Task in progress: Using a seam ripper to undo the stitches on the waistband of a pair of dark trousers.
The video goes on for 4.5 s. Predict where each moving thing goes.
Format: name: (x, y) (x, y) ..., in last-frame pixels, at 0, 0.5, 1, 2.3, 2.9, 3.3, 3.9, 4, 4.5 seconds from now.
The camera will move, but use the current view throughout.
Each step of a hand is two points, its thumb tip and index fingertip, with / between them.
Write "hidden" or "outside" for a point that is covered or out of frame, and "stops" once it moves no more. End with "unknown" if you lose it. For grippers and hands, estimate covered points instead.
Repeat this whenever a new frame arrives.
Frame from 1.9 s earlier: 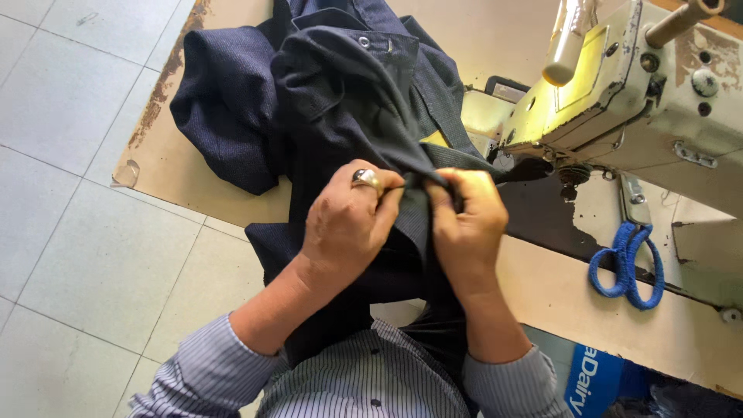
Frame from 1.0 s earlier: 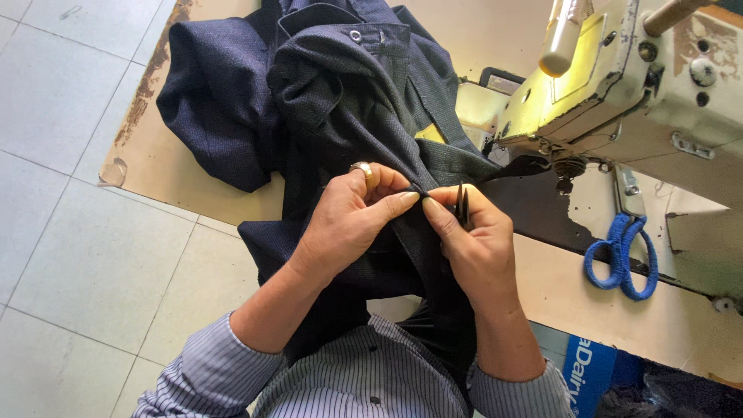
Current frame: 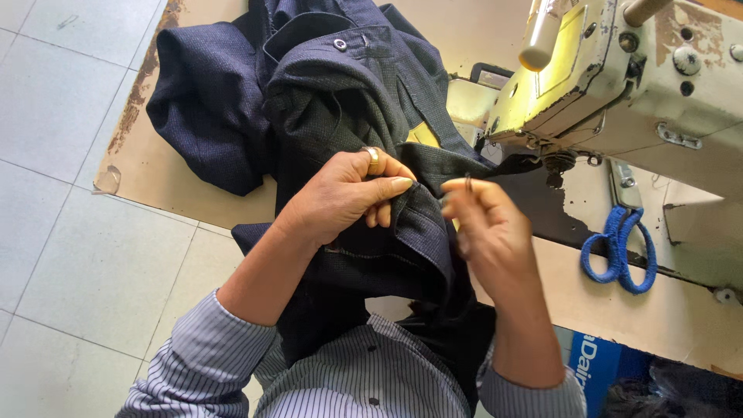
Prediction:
small black thread snips (seam ripper): (468, 189) (439, 231) (439, 230) (435, 233) (465, 192) (451, 213) (457, 213) (455, 210) (439, 239)
left hand: (406, 184)/(411, 183) (407, 188)/(413, 184) (407, 187)/(413, 183) (409, 190)/(416, 187) (412, 189)/(420, 181) (423, 204)/(412, 182) (402, 183)/(404, 186) (404, 185)/(408, 190) (405, 189)/(411, 193)
right hand: (462, 194)/(448, 189) (444, 202)/(408, 227) (443, 200)/(408, 222) (430, 196)/(409, 220) (440, 202)/(428, 199) (425, 212)/(420, 202) (428, 201)/(427, 196) (430, 197)/(428, 193) (451, 206)/(409, 225)

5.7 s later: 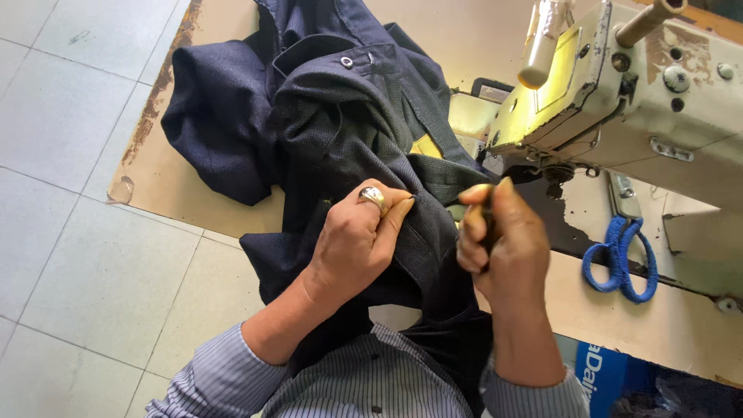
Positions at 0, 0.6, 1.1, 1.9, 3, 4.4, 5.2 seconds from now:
small black thread snips (seam ripper): (489, 223) (444, 236) (484, 221) (447, 244) (447, 251) (448, 222) (454, 247)
left hand: (406, 201)/(413, 204) (418, 201)/(419, 200) (420, 192)/(429, 194) (416, 197)/(422, 201) (421, 204)/(423, 209) (411, 194)/(411, 195) (420, 196)/(428, 198)
right hand: (492, 184)/(459, 194) (421, 218)/(423, 216) (483, 201)/(463, 198) (452, 214)/(417, 232) (438, 207)/(420, 231) (427, 208)/(428, 207) (460, 212)/(421, 234)

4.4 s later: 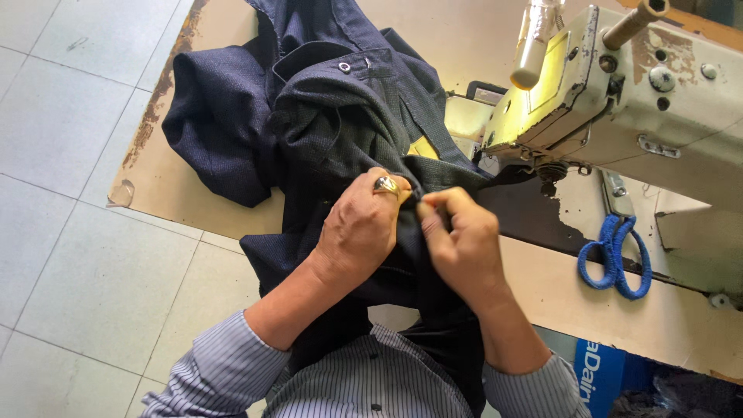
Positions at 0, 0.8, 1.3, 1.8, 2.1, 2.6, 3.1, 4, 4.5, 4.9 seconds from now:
small black thread snips (seam ripper): (445, 218) (450, 242) (446, 236) (453, 243) (459, 206) (432, 233) (483, 218) (444, 237) (466, 222) (446, 222)
left hand: (408, 191)/(408, 192) (417, 193)/(424, 195) (418, 195)/(424, 196) (416, 196)/(422, 198) (412, 192)/(419, 191) (409, 195)/(410, 197) (415, 191)/(425, 191) (415, 196)/(423, 196) (409, 191)/(418, 193) (414, 199)/(414, 193)
right hand: (424, 205)/(425, 204) (456, 208)/(418, 230) (452, 201)/(416, 223) (454, 189)/(432, 215) (430, 208)/(431, 203) (417, 217)/(417, 221) (482, 203)/(456, 202) (446, 202)/(415, 223) (463, 187)/(442, 195) (422, 212)/(424, 213)

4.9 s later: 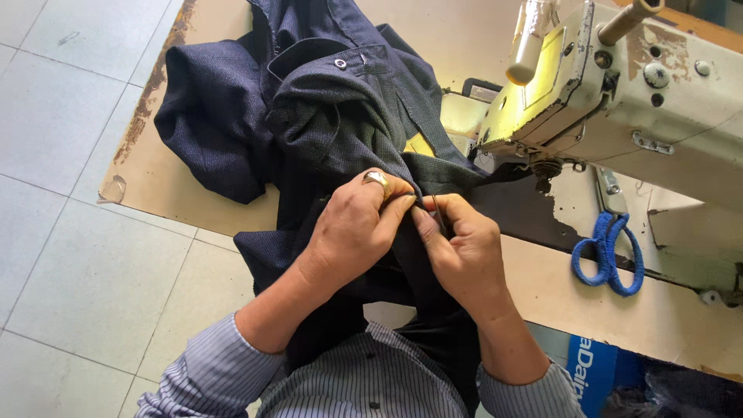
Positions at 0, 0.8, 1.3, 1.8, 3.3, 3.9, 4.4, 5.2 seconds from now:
small black thread snips (seam ripper): (441, 219) (445, 242) (439, 235) (438, 241) (468, 212) (417, 292) (512, 265) (403, 192)
left hand: (409, 196)/(409, 191) (411, 187)/(420, 186) (410, 191)/(417, 189) (409, 189)/(417, 190) (372, 211)/(372, 230) (312, 66)/(306, 64) (234, 30)/outside (271, 69)/(250, 63)
right hand: (418, 210)/(419, 211) (450, 209)/(415, 222) (436, 202)/(408, 219) (430, 198)/(411, 223) (439, 204)/(440, 208) (380, 308)/(417, 267) (485, 254)/(502, 244) (405, 200)/(405, 152)

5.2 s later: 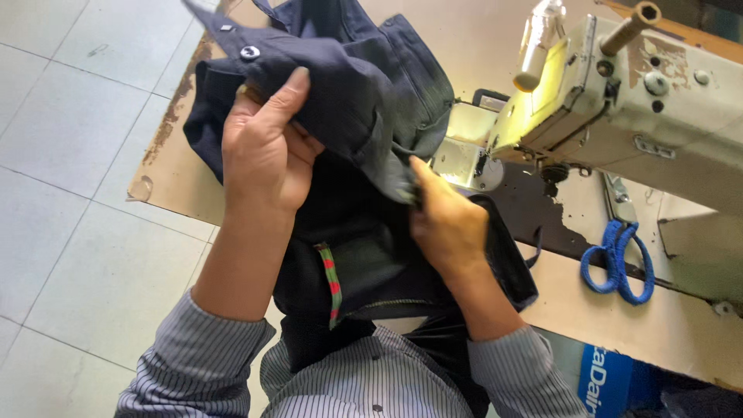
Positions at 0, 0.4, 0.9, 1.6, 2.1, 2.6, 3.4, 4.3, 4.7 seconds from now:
dark navy trousers: (346, 168) (356, 181) (354, 183) (355, 181) (354, 181) (351, 179) (354, 181) (352, 180) (349, 177)
small black thread snips (seam ripper): (417, 197) (463, 262) (401, 226) (477, 202) (475, 207) (485, 202) (475, 205) (465, 203) (457, 202)
left hand: (300, 79)/(281, 74) (357, 131)/(327, 131) (374, 175)/(366, 164) (423, 191)/(424, 191) (431, 198)/(428, 186) (423, 198)/(430, 185) (423, 204)/(420, 194) (421, 216)/(416, 186) (413, 208)/(412, 188)
right hand: (418, 205)/(419, 159) (444, 278)/(454, 238) (393, 213)/(385, 192) (444, 195)/(439, 190) (443, 202)/(441, 202) (447, 193)/(448, 186) (440, 198)/(441, 193) (442, 207)/(434, 208) (433, 201)/(427, 203)

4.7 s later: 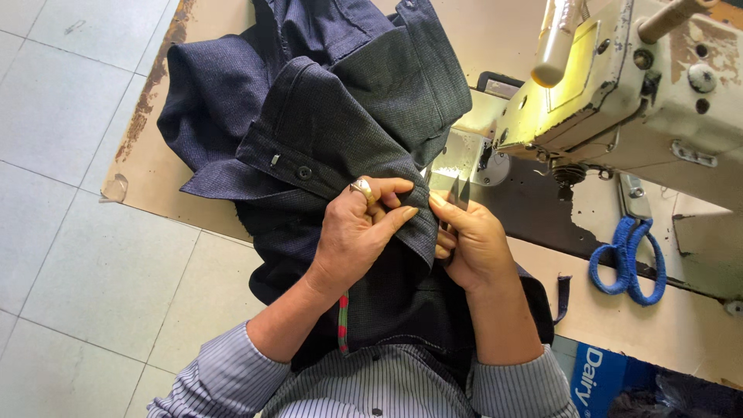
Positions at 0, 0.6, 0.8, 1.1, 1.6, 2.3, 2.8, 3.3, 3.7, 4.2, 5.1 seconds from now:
dark navy trousers: (339, 174) (338, 174) (348, 173) (341, 187) (341, 181) (353, 184) (351, 198) (345, 171) (366, 169) (370, 170) (363, 168)
small black thread snips (seam ripper): (457, 200) (462, 194) (477, 240) (497, 261) (507, 269) (591, 276) (409, 218) (412, 212) (492, 176) (495, 177) hidden
left hand: (410, 209)/(408, 187) (406, 205)/(402, 200) (333, 149)/(329, 152) (288, 145)/(279, 147) (392, 241)/(392, 215) (377, 213)/(385, 212) (342, 199)/(324, 180) (367, 189)/(367, 168) (437, 162)/(429, 155) (436, 172)/(439, 165) (433, 174)/(441, 172)
right hand: (432, 199)/(425, 201) (435, 194)/(426, 194) (429, 241)/(451, 195) (486, 267)/(492, 224) (484, 241)/(485, 239) (566, 265)/(578, 240) (360, 212)/(382, 171) (378, 196)/(382, 186) (457, 170)/(457, 161) (460, 168)/(460, 158) (461, 189)/(466, 164)

